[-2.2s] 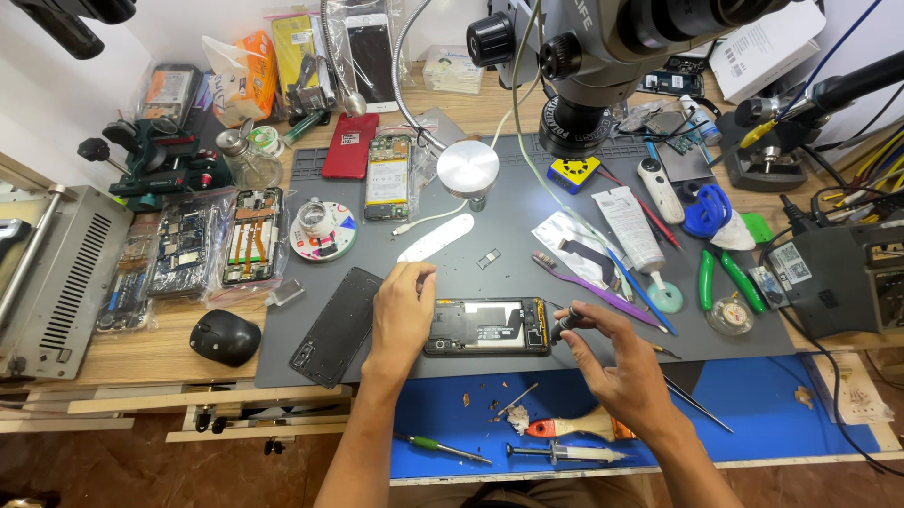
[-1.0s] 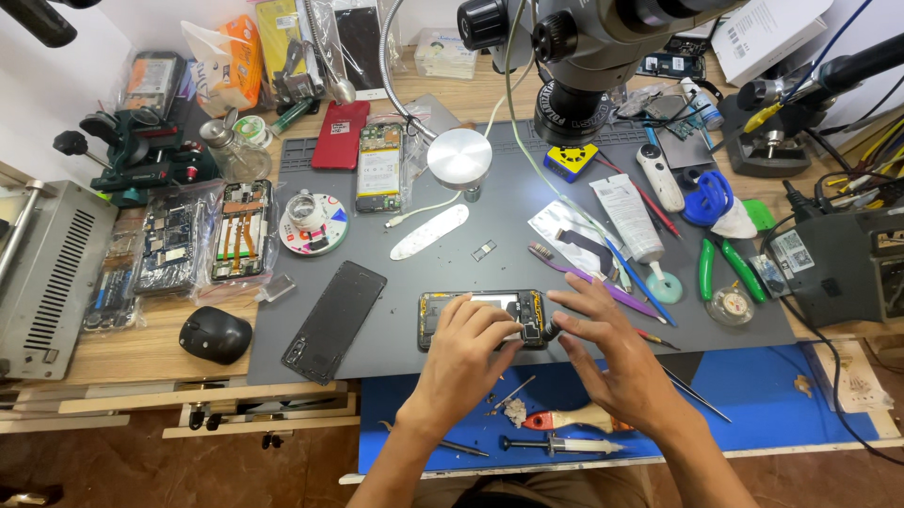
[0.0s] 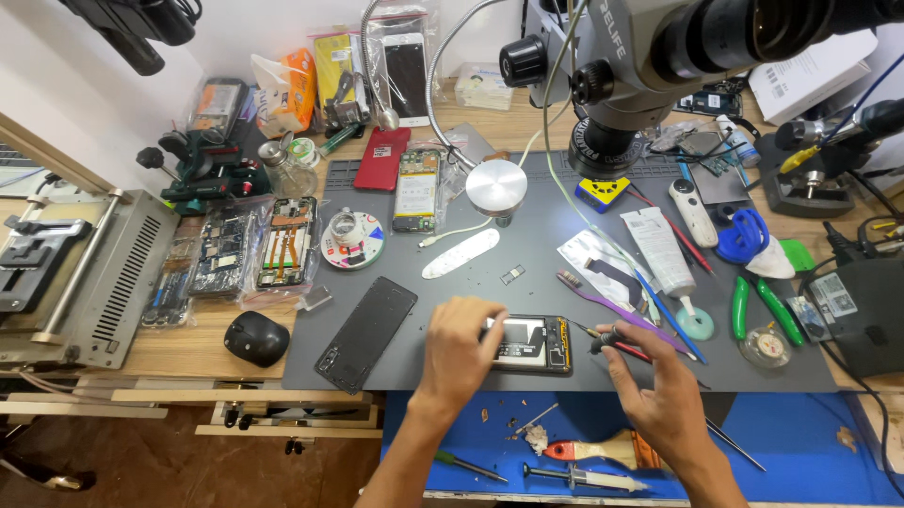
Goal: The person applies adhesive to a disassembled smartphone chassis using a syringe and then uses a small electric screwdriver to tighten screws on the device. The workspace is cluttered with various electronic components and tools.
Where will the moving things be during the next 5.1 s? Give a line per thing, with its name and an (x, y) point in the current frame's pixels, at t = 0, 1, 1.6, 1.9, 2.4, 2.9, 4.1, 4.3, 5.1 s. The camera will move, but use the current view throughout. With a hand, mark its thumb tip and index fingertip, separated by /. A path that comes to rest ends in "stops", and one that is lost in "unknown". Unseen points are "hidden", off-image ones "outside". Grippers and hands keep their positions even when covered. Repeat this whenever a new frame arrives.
dark grey precision screwdriver: (606, 339) (626, 325) (604, 335) (597, 342) (598, 325) (584, 326) (578, 334) stops
left hand: (503, 319)/(502, 314) (526, 336)/(514, 322) (545, 356)/(532, 344) (537, 348)/(524, 339) (501, 320)/(517, 309) (507, 330)/(516, 310) (536, 346)/(542, 335) (539, 349)/(544, 339) (543, 356)/(546, 347)
right hand: (608, 356)/(622, 321) (628, 342)/(667, 309) (607, 349)/(646, 316) (600, 357)/(644, 334) (600, 345)/(622, 310) (586, 346)/(597, 310) (590, 345)/(588, 320) stops

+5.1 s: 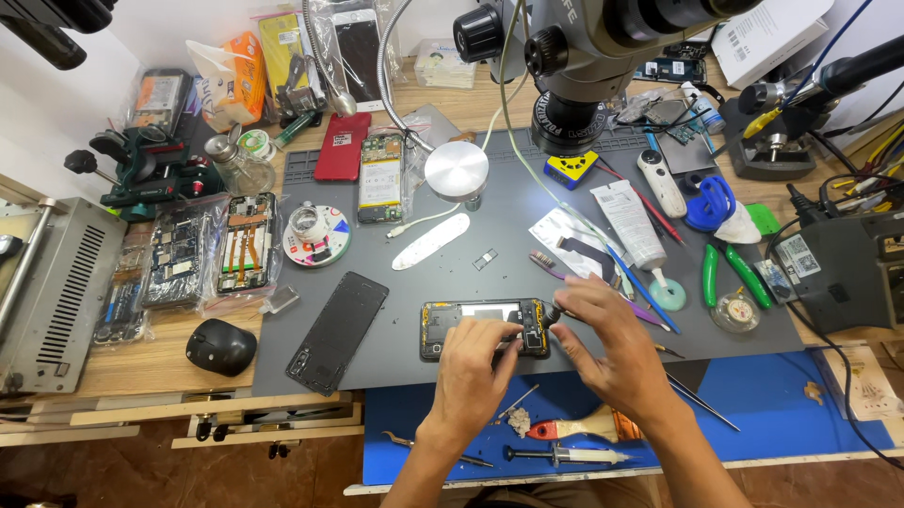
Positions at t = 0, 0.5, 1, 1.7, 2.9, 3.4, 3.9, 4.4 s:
dark grey precision screwdriver: (551, 316) (551, 314) (573, 310) (584, 313) (534, 301) (521, 307) (497, 294) (472, 278)
left hand: (517, 342)/(520, 333) (519, 345)/(521, 334) (484, 305)/(486, 297) (476, 285)/(471, 292) (477, 315)/(469, 311) (461, 313)/(456, 309) (428, 330)/(411, 300) (431, 353)/(423, 317)
right hand: (557, 332)/(559, 300) (554, 331)/(556, 297) (575, 329)/(592, 298) (578, 333)/(597, 299) (529, 320)/(576, 281) (515, 324)/(564, 292) (494, 315)/(533, 270) (475, 302)/(488, 254)

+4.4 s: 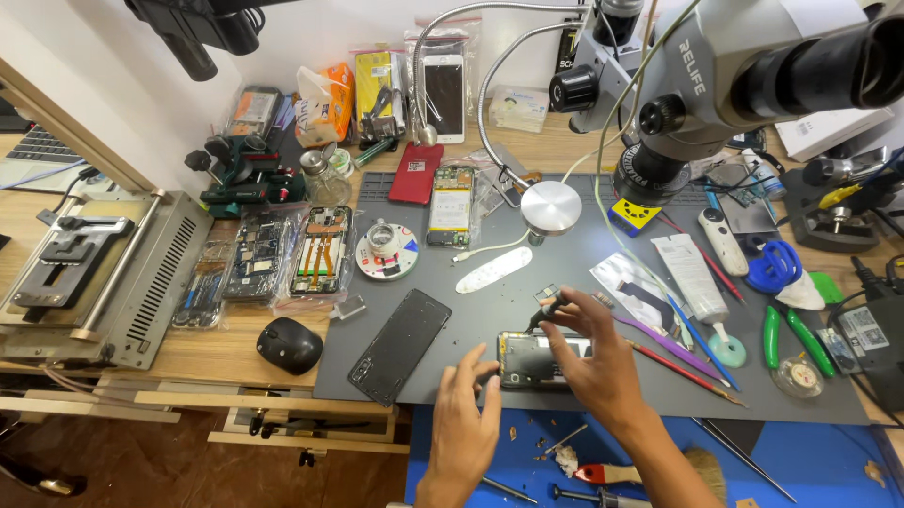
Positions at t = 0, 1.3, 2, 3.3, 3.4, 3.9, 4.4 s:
dark grey precision screwdriver: (545, 312) (514, 318) (513, 322) (689, 334) (693, 335) (630, 330) (597, 344)
left hand: (493, 380)/(486, 343) (475, 356)/(482, 336) (487, 348)/(492, 322) (509, 299)/(509, 300) (509, 298)/(508, 300) (552, 314)/(560, 321) (573, 319)/(579, 324)
right hand: (545, 335)/(565, 291) (524, 328)/(517, 306) (520, 329)/(516, 309) (664, 334)/(703, 312) (666, 334)/(703, 315) (616, 334)/(623, 295) (587, 328)/(587, 320)

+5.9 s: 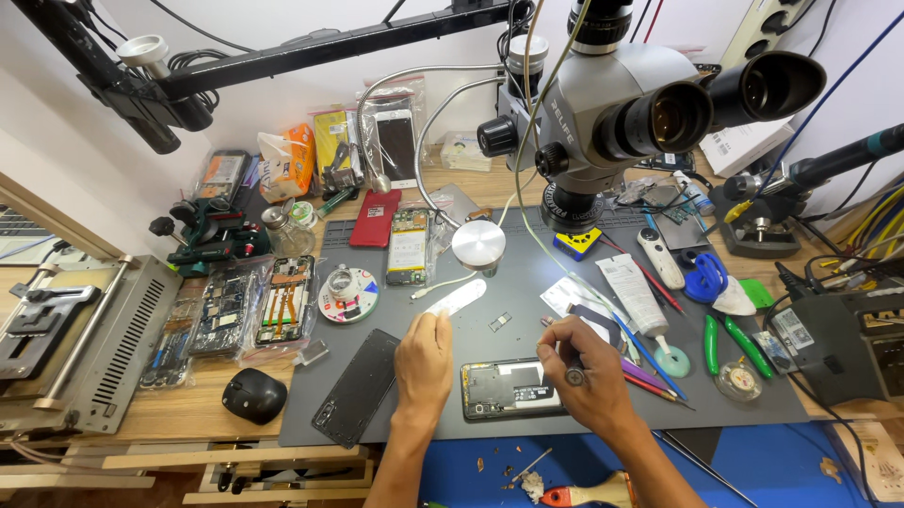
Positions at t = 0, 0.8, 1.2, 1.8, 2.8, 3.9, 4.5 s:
dark grey precision screwdriver: (571, 364) (528, 346) (564, 335) (550, 380) (524, 369) (465, 397) (467, 405)
left hand: (441, 321)/(442, 334) (464, 355)/(469, 359) (484, 378)/(472, 375) (497, 395)/(486, 391) (440, 385)/(430, 365) (437, 359)/(443, 347) (441, 364)/(450, 353)
right hand: (544, 350)/(545, 355) (501, 350)/(500, 331) (565, 332)/(551, 318) (563, 372)/(556, 368) (519, 393)/(545, 348) (474, 411)/(463, 380) (480, 412)/(467, 395)

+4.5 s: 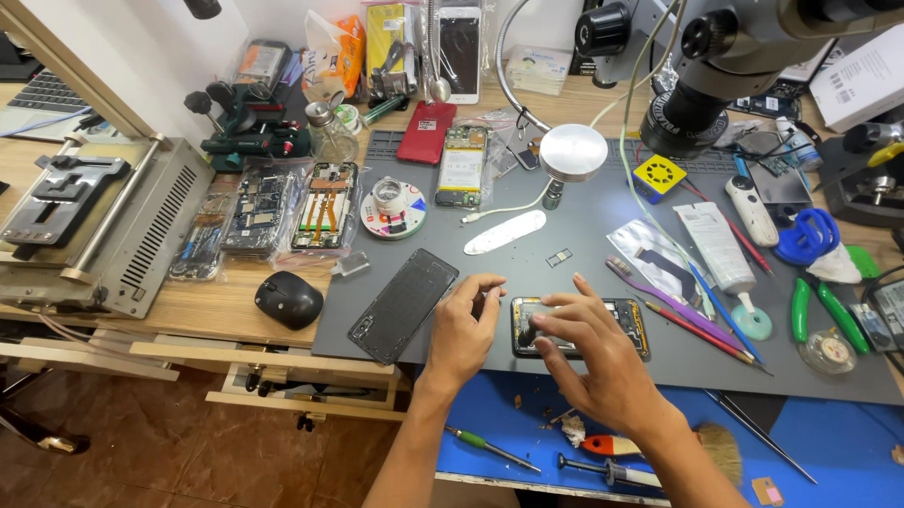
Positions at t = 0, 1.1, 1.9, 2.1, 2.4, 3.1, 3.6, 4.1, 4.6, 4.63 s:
dark grey precision screwdriver: (530, 333) (529, 329) (713, 287) (707, 284) (717, 285) (628, 283) (613, 283) (602, 284) (568, 282) (567, 281)
left hand: (493, 291)/(504, 281) (500, 292)/(511, 284) (518, 262)/(520, 257) (523, 259)/(519, 262) (532, 265)/(532, 269) (560, 302)/(542, 296) (555, 302)/(538, 295) (545, 307)/(536, 305) (493, 273)/(502, 263) (492, 275)/(501, 264)
right hand: (543, 342)/(533, 321) (533, 338)/(531, 311) (705, 296)/(766, 284) (704, 295)/(763, 281) (709, 300)/(768, 283) (629, 298)/(676, 267) (615, 298)/(661, 266) (602, 303)/(641, 267) (573, 302)/(594, 260) (573, 303)/(591, 261)

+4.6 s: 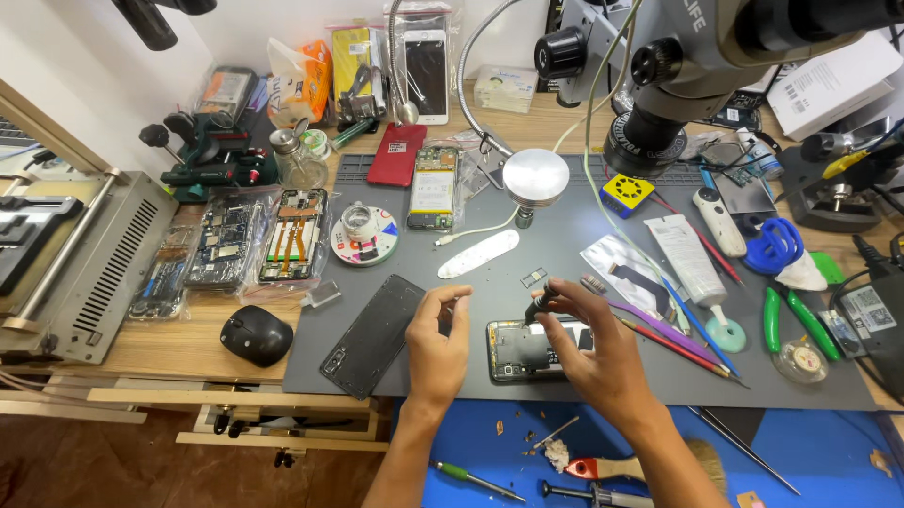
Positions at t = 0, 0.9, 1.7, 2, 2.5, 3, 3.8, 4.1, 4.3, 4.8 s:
dark grey precision screwdriver: (537, 306) (535, 298) (544, 299) (545, 307) (545, 307) (541, 303) (558, 293) (559, 296) (555, 297) (544, 298)
left hand: (462, 302)/(470, 291) (464, 308)/(472, 295) (487, 294)/(484, 276) (490, 285)/(486, 274) (484, 283)/(481, 284) (492, 304)/(486, 296) (493, 309)/(487, 305) (496, 311)/(489, 305) (497, 314)/(490, 307) (494, 311)/(486, 297)
right hand: (544, 327)/(559, 285) (541, 311)/(545, 270) (549, 311)/(546, 288) (558, 315)/(548, 291) (554, 313)/(548, 291) (539, 314)/(545, 289) (565, 300)/(597, 268) (564, 303)/(596, 273) (562, 307)/(596, 276) (539, 316)/(583, 287)

